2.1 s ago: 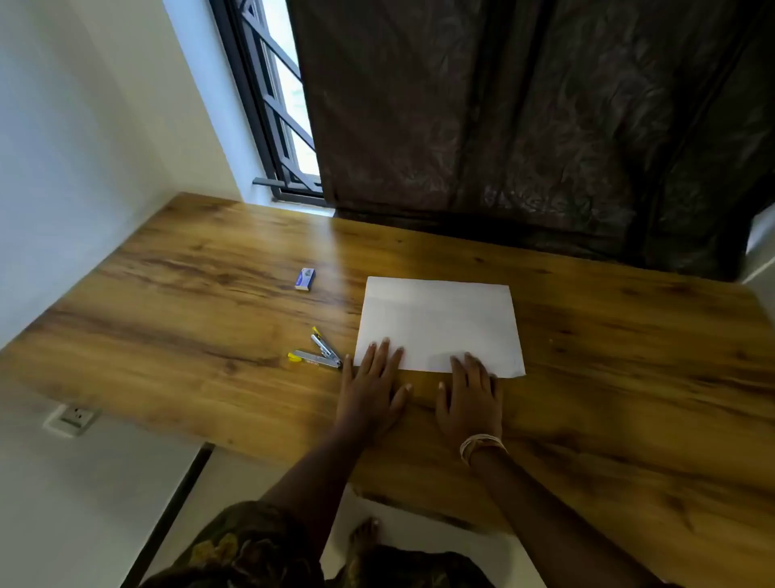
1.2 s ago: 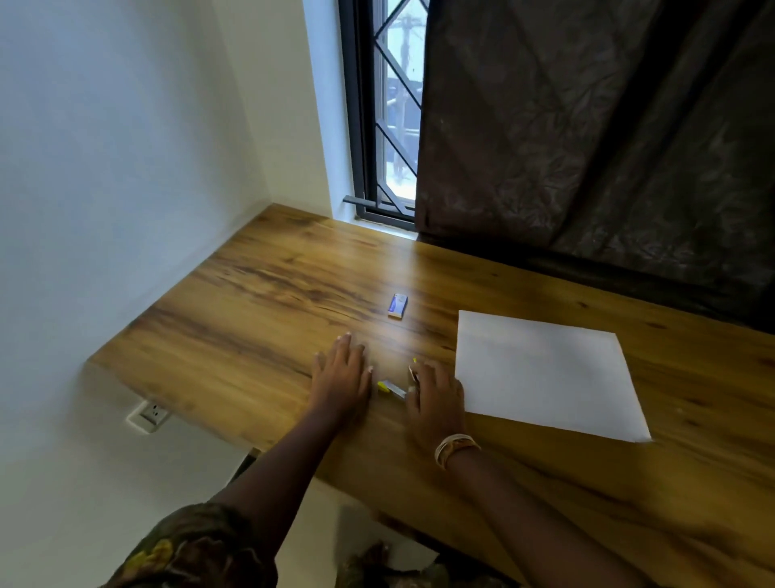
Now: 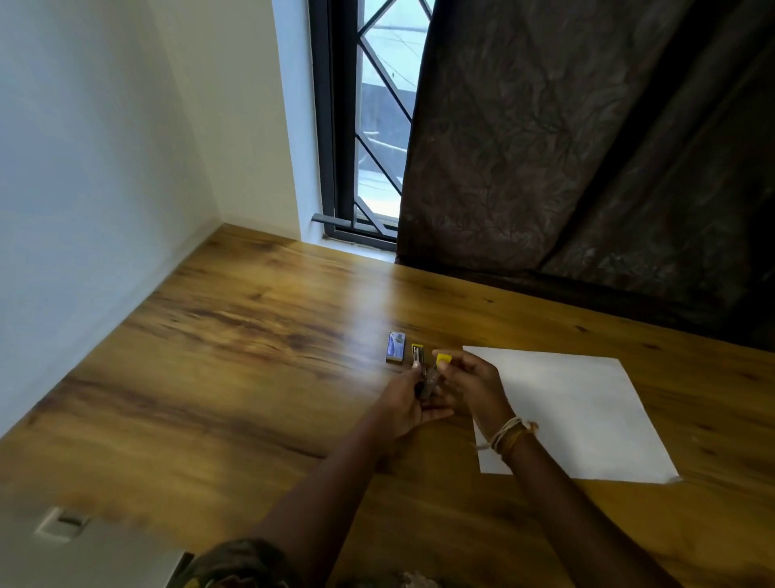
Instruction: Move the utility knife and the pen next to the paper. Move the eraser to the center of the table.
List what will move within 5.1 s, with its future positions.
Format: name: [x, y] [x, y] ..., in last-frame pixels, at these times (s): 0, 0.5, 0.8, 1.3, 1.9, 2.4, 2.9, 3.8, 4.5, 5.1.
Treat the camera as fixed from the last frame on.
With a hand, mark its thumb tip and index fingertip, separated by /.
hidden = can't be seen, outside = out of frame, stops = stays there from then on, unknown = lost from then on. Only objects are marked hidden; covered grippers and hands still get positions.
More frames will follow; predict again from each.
yellow and silver stapler: [427, 375] [419, 403] [417, 409] [420, 408] [420, 409] [419, 412] [420, 413] [426, 415] [444, 382] [457, 355]
left hand: [418, 365]/[443, 382] [413, 368]/[429, 389] [414, 373]/[430, 392] [415, 374]/[433, 391] [418, 375]/[432, 391] [416, 377]/[431, 390] [416, 378]/[435, 391] [416, 366]/[433, 384] [415, 370]/[431, 379] [361, 382]/[363, 380]
right hand: [442, 371]/[434, 360] [437, 378]/[426, 375] [432, 390]/[421, 366] [435, 375]/[423, 350] [437, 370]/[424, 372] [441, 379]/[428, 378] [441, 394]/[427, 378] [427, 409]/[442, 385] [434, 380]/[439, 387] [451, 355]/[466, 353]

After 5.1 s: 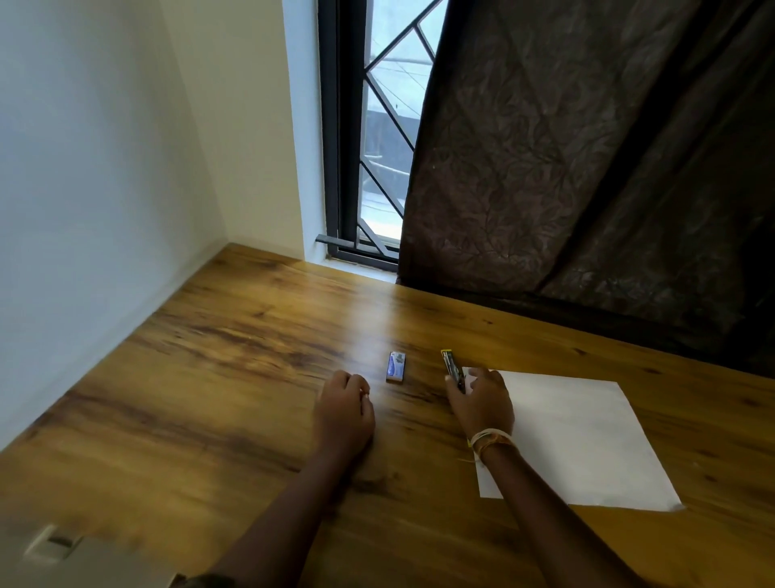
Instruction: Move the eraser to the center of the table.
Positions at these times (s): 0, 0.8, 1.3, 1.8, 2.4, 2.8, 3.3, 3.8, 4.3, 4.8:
yellow and silver stapler: [457, 376] [450, 396] stops
small blue staple box: [396, 366] [392, 375] [399, 392] [387, 388] [386, 392] stops
left hand: [361, 402]/[363, 400] [360, 400]/[361, 398] [357, 391]/[365, 382] [376, 380]/[396, 387] stops
right hand: [451, 376]/[466, 375] [386, 384]/[395, 361] [384, 405]/[402, 378] [384, 404]/[389, 366] [401, 370]/[391, 378] [396, 369]/[392, 383] [389, 417]/[391, 403] [392, 429]/[389, 423] [393, 419]/[392, 411] [385, 421]/[385, 408]

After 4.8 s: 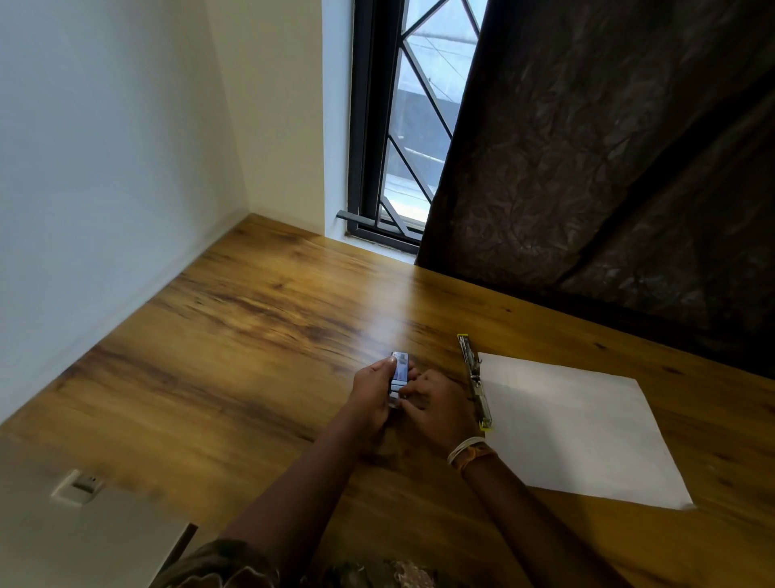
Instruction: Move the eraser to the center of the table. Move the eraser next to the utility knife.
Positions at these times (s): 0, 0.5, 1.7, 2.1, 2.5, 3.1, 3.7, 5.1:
left hand: [394, 360]/[408, 366] [393, 360]/[405, 367] [392, 362]/[405, 368] [393, 363]/[406, 370] [392, 363]/[405, 369] [393, 361]/[403, 365] [399, 367]/[398, 354] [416, 426]/[423, 401]
right hand: [399, 399]/[399, 386] [396, 403]/[398, 392] [399, 405]/[400, 397] [396, 404]/[399, 398] [401, 404]/[402, 397] [412, 385]/[415, 387] [390, 402]/[407, 369] [473, 417]/[473, 409]

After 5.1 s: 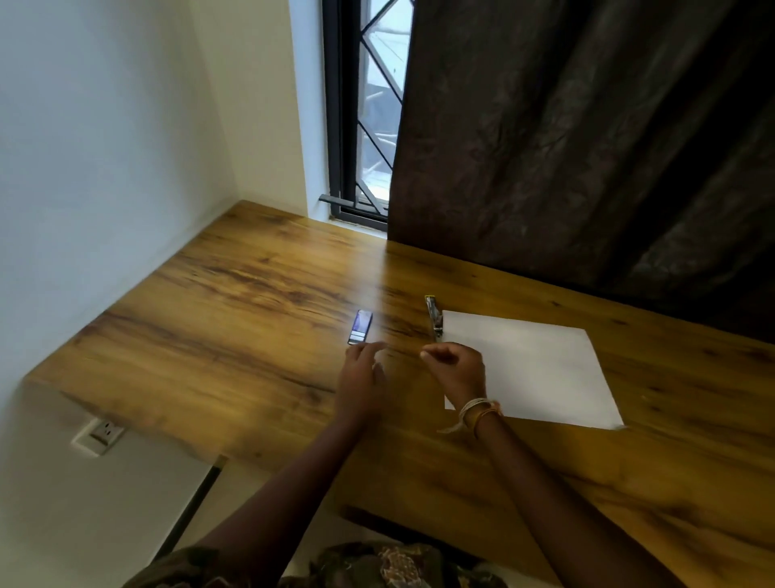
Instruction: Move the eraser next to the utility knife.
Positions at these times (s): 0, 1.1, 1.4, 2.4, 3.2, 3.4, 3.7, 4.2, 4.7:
yellow and silver stapler: [436, 325] [436, 330] [434, 331] [429, 353] [416, 362] [413, 363] [412, 367] stops
left hand: [379, 364]/[386, 345] [412, 305]/[420, 304] [416, 305]/[418, 308] [441, 322]/[443, 327] [438, 336]/[439, 336] [439, 339]/[437, 338] [434, 341]/[435, 343] [420, 325]/[429, 337] [414, 330]/[426, 339]
right hand: [427, 354]/[428, 348] [433, 322]/[434, 307] [431, 323]/[430, 316] [452, 317]/[458, 308] [445, 336]/[439, 332] [445, 336]/[441, 339] [435, 338]/[435, 337] [429, 335]/[431, 333] [416, 341]/[414, 340]

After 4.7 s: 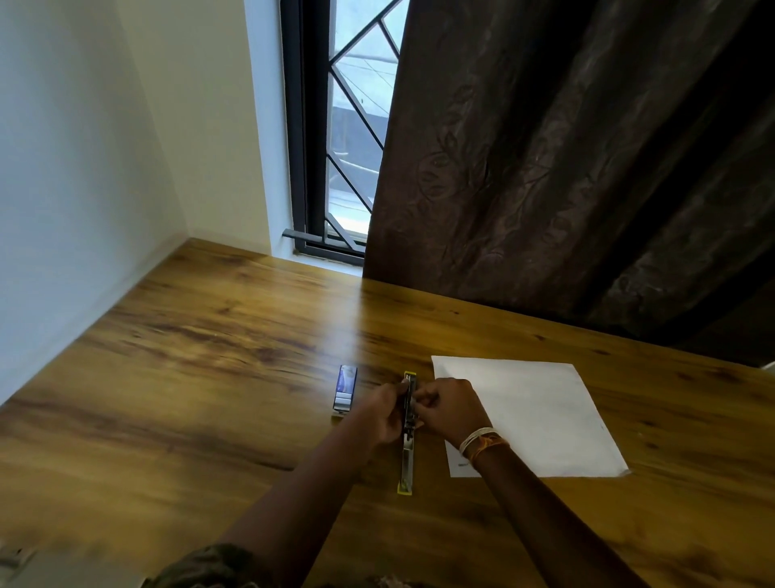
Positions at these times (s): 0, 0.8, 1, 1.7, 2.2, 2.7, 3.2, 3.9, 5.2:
yellow and silver stapler: [408, 433] [408, 433] [407, 434] [409, 434] [408, 433] [407, 433] [405, 433] [406, 433] [466, 406]
left hand: [407, 383]/[421, 395] [407, 386]/[420, 397] [408, 386]/[420, 397] [406, 384]/[424, 393] [405, 388]/[422, 396] [405, 387]/[422, 395] [404, 388]/[422, 394] [405, 389]/[422, 397] [468, 403]/[481, 405]
right hand: [413, 401]/[410, 398] [410, 397]/[409, 394] [409, 397]/[407, 392] [422, 419]/[417, 406] [431, 410]/[418, 384] [426, 409]/[418, 377] [405, 426]/[414, 377] [413, 406]/[422, 372] [473, 403]/[472, 394]

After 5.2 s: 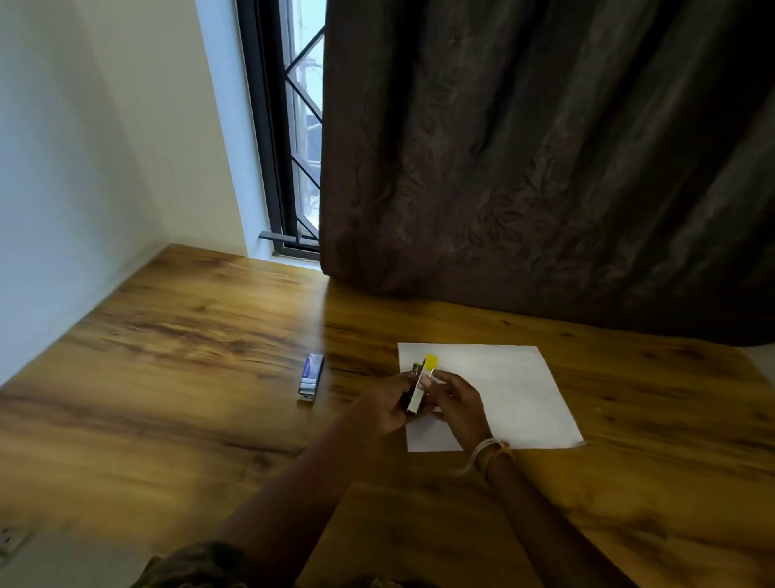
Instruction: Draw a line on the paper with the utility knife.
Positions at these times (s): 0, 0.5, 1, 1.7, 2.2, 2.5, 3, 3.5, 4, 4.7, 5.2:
yellow and silver stapler: [420, 384] [513, 414] [540, 434] [537, 436] [520, 454] [512, 445] [507, 425] [510, 429] [507, 426] [502, 446] [504, 440]
white sheet of paper: [483, 394] [483, 394] [483, 394] [495, 392] [467, 377] [467, 380] [464, 378] [463, 376] [464, 376] [468, 380] [471, 379]
left hand: [422, 381]/[433, 382] [432, 414]/[425, 410] [502, 474]/[488, 464] [497, 437]/[474, 429] [484, 418]/[479, 419] [489, 420]/[477, 424] stops
right hand: [427, 380]/[427, 373] [511, 409]/[513, 398] [541, 424]/[529, 428] [530, 423]/[521, 429] [518, 436]/[500, 444] [511, 429]/[490, 439] [499, 427]/[496, 435] [501, 439]/[507, 437] [503, 437]/[514, 431] [503, 402]/[476, 435] [514, 402]/[492, 437]

